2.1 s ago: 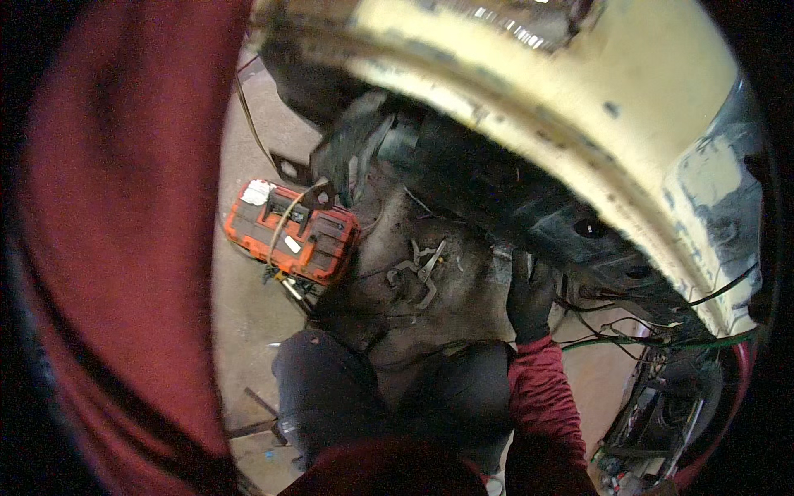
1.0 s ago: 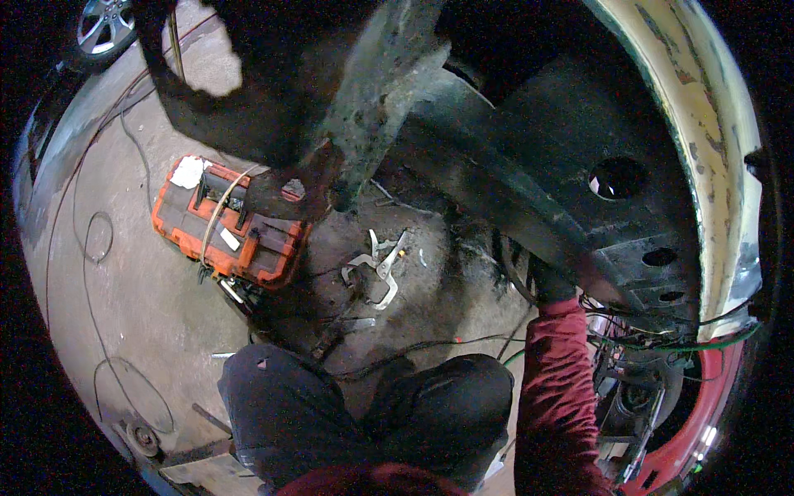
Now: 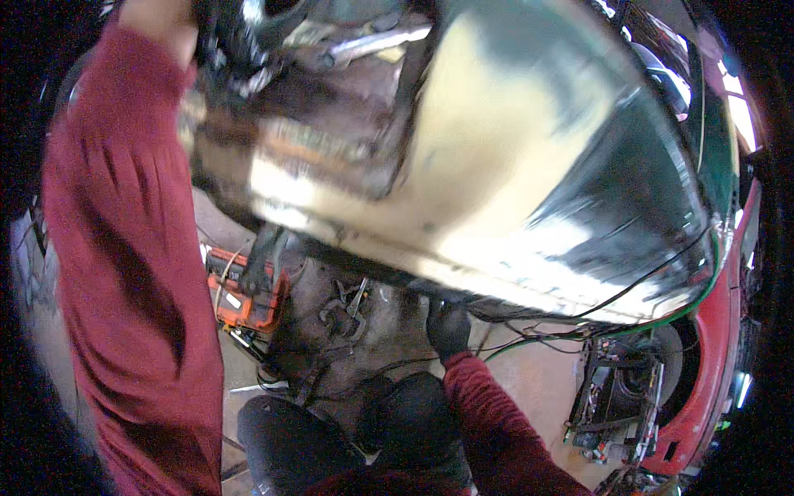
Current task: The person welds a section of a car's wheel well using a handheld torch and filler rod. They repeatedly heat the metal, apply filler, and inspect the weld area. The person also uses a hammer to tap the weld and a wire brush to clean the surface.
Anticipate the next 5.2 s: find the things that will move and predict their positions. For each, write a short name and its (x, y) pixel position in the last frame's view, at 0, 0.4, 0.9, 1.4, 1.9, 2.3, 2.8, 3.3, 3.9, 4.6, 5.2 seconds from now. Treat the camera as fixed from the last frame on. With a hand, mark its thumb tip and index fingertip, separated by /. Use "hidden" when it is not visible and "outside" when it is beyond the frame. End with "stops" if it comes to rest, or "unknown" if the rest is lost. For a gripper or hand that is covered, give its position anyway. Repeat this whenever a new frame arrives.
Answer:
metal-handled body hammer: hidden (451, 388) (750, 301) (610, 132) (481, 189) (441, 204) (432, 206) (439, 201) (428, 211) (431, 212) (438, 223)
right hand: (431, 302)/(435, 297) (479, 422)/(487, 423) unknown

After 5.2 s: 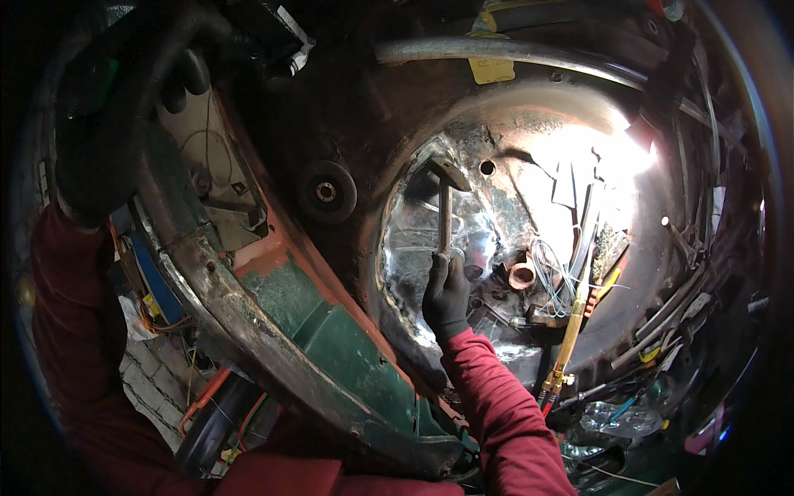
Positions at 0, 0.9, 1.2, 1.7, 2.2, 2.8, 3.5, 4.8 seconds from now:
metal-handled body hammer: (445, 211) (451, 304) (469, 310) stops
brass gas welding torch: (576, 316) (576, 316) (577, 300) (577, 296) (595, 416) outside outside outside
green lighter: (104, 84) hidden hidden hidden hidden hidden (506, 395) outside
left hand: (152, 47)/(194, 36) (196, 34)/(227, 3) (238, 18)/outside (275, 7)/(288, 13) (287, 7)/(283, 14) (581, 398)/(588, 376) (561, 401)/(568, 374) outside
right hand: (438, 257)/(437, 266) (472, 344)/(481, 334) (555, 349)/(587, 338) (558, 359)/(567, 338) (548, 471)/(563, 457) outside outside outside

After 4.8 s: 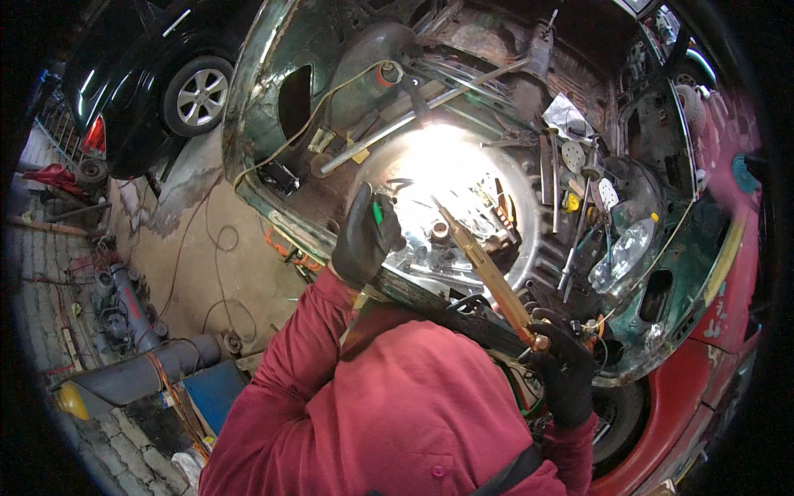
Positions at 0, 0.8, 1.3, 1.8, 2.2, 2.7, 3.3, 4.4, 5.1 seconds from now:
brass gas welding torch: (486, 269) (506, 234) (523, 244) (529, 247) (523, 251) stops
green lighter: (377, 213) (504, 264) (516, 267) hidden hidden hidden hidden (527, 323) (530, 320)
left hand: (358, 185)/(386, 206) (525, 282)/(522, 279) (534, 286)/(533, 281) (531, 326)/(543, 294) (531, 330)/(552, 312) (528, 330)/(553, 314) (526, 330)/(553, 317) (524, 326)/(552, 316) (528, 327)/(555, 310)
right hand: (528, 359)/(533, 325) (527, 326)/(539, 298) (542, 335)/(550, 317) (540, 343)/(560, 314) (540, 343)/(558, 311) (538, 345)/(555, 313) (536, 347)/(551, 313) (552, 335)/(552, 314) (543, 340)/(554, 308)

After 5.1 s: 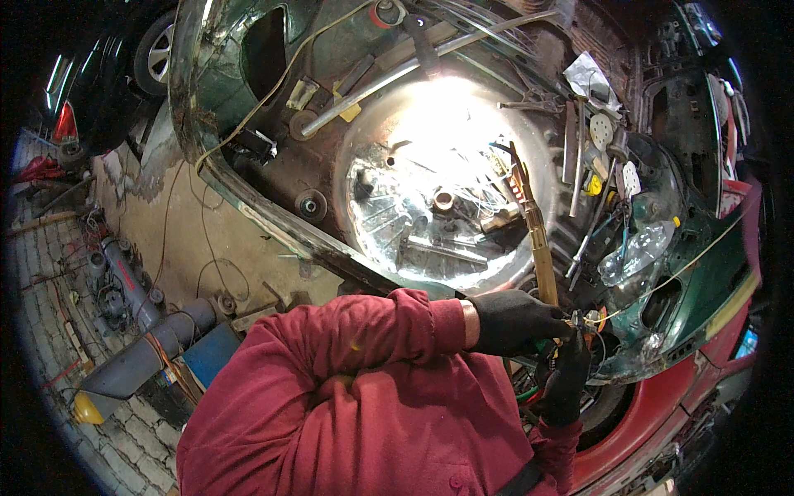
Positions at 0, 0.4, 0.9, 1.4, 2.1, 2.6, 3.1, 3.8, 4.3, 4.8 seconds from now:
brass gas welding torch: (540, 246) (538, 244) (546, 242) (553, 232) (589, 231) (602, 210) (516, 157) (431, 183) (440, 184) (420, 192)
green lighter: (540, 345) (540, 342) hidden hidden (284, 172) stops
coil of filler wire: (478, 187) (478, 187) (478, 187) (478, 187) (482, 173) (485, 163) (402, 194) (356, 190) (353, 178) (351, 197)
left hand: (536, 347)/(566, 334) (536, 350)/(564, 331) (509, 261)/(515, 228) (285, 162)/(282, 159) (472, 207)/(483, 192) (491, 208)/(495, 195) (377, 228)/(390, 198) (339, 212)/(353, 189) (344, 200)/(341, 190) (331, 213)/(339, 201)
right hand: (547, 351)/(565, 323) (555, 343)/(562, 323) (570, 326)/(571, 313) (588, 299)/(577, 296) (619, 308)/(612, 303) (642, 270)/(631, 283) (569, 166)/(569, 166) (473, 194)/(469, 210) (480, 200)/(473, 214) (461, 209)/(460, 221)

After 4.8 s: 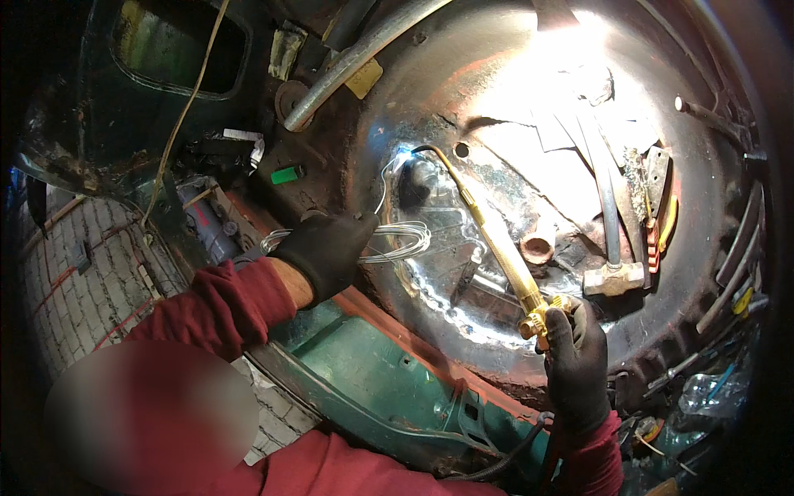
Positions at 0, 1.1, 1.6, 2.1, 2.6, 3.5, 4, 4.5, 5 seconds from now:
brass gas welding torch: (499, 242) (509, 221) (504, 227) (503, 228) (528, 243) (551, 242) (529, 247) (517, 253) (531, 258)
green lighter: (287, 175) (287, 175) (287, 175) (287, 175) (287, 175) (287, 175) (309, 169) (314, 159) hidden
coil of filler wire: (372, 241) (393, 238) (394, 237) (394, 241) (397, 248) (463, 266) stops
left hand: (347, 253)/(363, 230) (369, 255)/(380, 230) (368, 254)/(380, 228) (368, 256)/(382, 228) (372, 261)/(383, 238) (354, 227)/(342, 218) (316, 180)/(310, 159) (303, 134)/(334, 142) (382, 232)/(387, 248)
right hand: (554, 308)/(547, 317) (572, 273)/(563, 285) (564, 279)/(560, 292) (564, 280)/(561, 295) (593, 294)/(585, 309) (622, 312)/(608, 322) (610, 324)/(593, 332) (612, 348)/(588, 354) (616, 351)/(591, 364)

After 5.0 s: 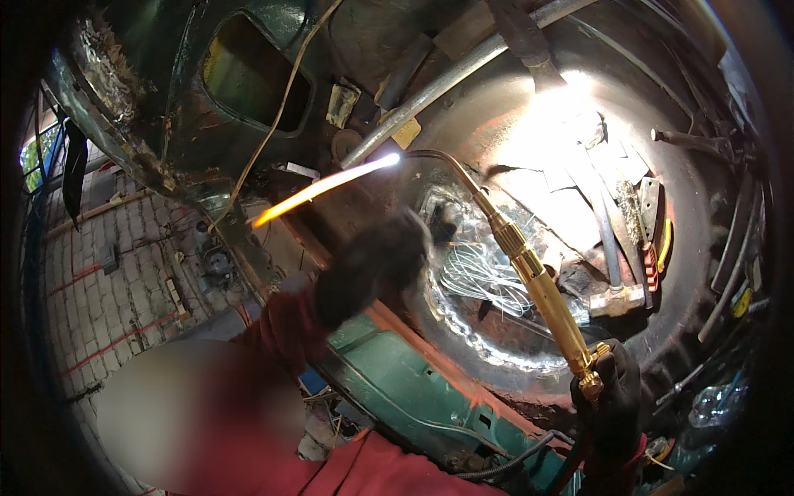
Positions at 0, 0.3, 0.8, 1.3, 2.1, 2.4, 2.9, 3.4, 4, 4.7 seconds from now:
brass gas welding torch: (533, 275) (539, 272) (572, 265) (596, 269) (589, 269) (607, 240) (551, 233) (524, 250) (515, 248) (513, 250)
coil of filler wire: (484, 275) (484, 275) (484, 275) (497, 282) (472, 281) (434, 255) (425, 261) (430, 255) (435, 256) (437, 255)
left hand: (419, 242)/(421, 256) (514, 390)/(523, 342) (340, 232)/(341, 220) (458, 303)/(469, 265) (452, 319)/(454, 284) (405, 297)/(405, 275) (383, 291)/(389, 271) (388, 282)/(394, 263) (384, 287)/(400, 262) (385, 286)/(401, 257)
right hand: (608, 349)/(589, 366) (611, 355)/(593, 363) (633, 356)/(616, 363) (649, 359)/(627, 365) (643, 351)/(629, 359) (678, 293)/(670, 314) (615, 257)/(608, 276) (577, 286)/(574, 295) (569, 284)/(566, 299) (565, 285)/(566, 302)

